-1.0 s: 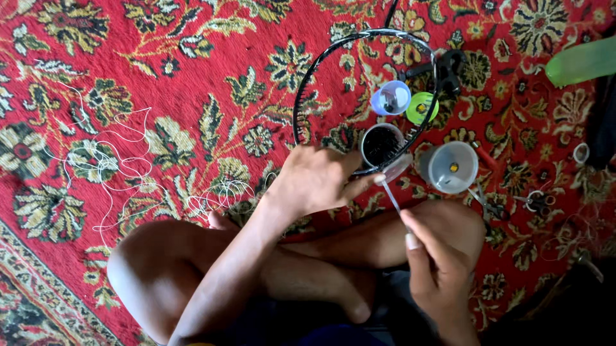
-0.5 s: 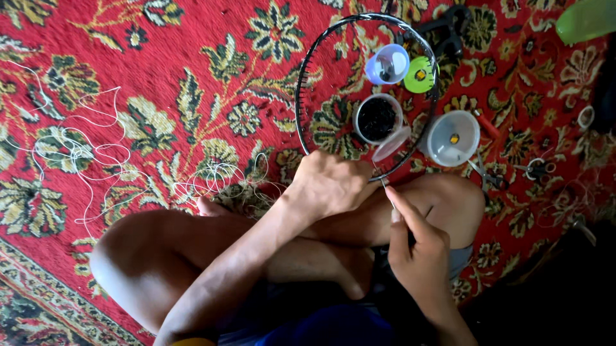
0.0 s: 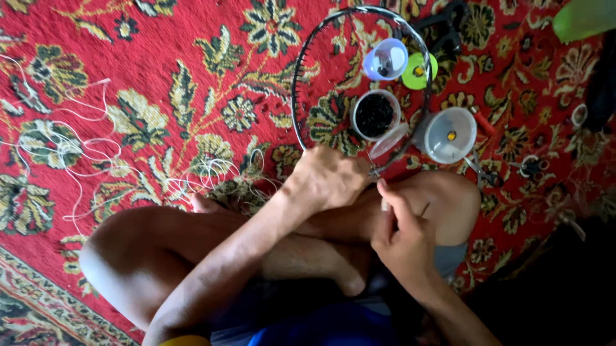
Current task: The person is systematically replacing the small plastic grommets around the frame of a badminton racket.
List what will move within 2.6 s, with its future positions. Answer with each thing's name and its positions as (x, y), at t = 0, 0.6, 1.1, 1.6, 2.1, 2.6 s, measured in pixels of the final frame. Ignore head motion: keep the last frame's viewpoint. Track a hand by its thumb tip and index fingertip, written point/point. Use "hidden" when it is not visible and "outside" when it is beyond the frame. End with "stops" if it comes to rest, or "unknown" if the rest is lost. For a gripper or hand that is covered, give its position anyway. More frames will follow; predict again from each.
black badminton racket frame: (361, 92) (357, 94) (364, 90) (365, 87) (365, 85) (363, 54)
thin metal awl tool: (385, 197) (380, 194) (390, 199) (383, 196) (390, 195) (488, 172)
left hand: (359, 177)/(351, 179) (354, 175)/(346, 181) (375, 174)/(356, 167) (377, 175)/(352, 168) (373, 174)/(349, 170) (353, 145)/(335, 147)
right hand: (388, 205)/(379, 187) (383, 193)/(382, 185) (381, 210)/(390, 205) (392, 199)/(378, 204) (386, 204)/(385, 199) (476, 165)/(481, 167)

